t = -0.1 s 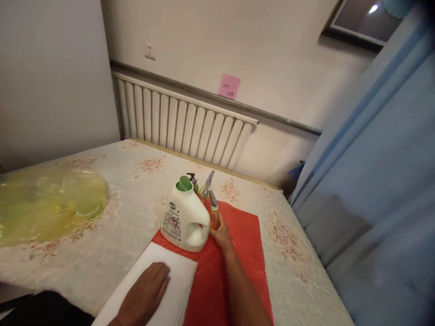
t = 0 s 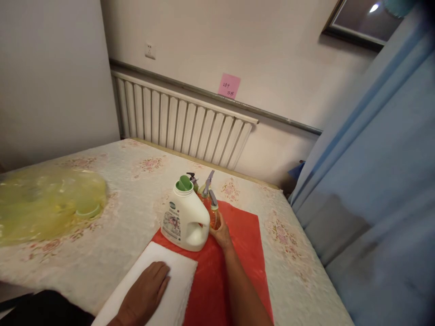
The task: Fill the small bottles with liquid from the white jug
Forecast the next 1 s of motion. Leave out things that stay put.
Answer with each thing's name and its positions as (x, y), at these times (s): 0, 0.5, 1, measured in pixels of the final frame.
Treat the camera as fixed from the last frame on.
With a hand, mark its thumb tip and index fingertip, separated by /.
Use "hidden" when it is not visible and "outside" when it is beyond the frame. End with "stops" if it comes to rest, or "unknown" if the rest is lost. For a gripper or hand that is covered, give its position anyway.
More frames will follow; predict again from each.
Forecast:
right hand: (207, 226)/(215, 211) (208, 226)/(218, 211) (224, 250)/(229, 237)

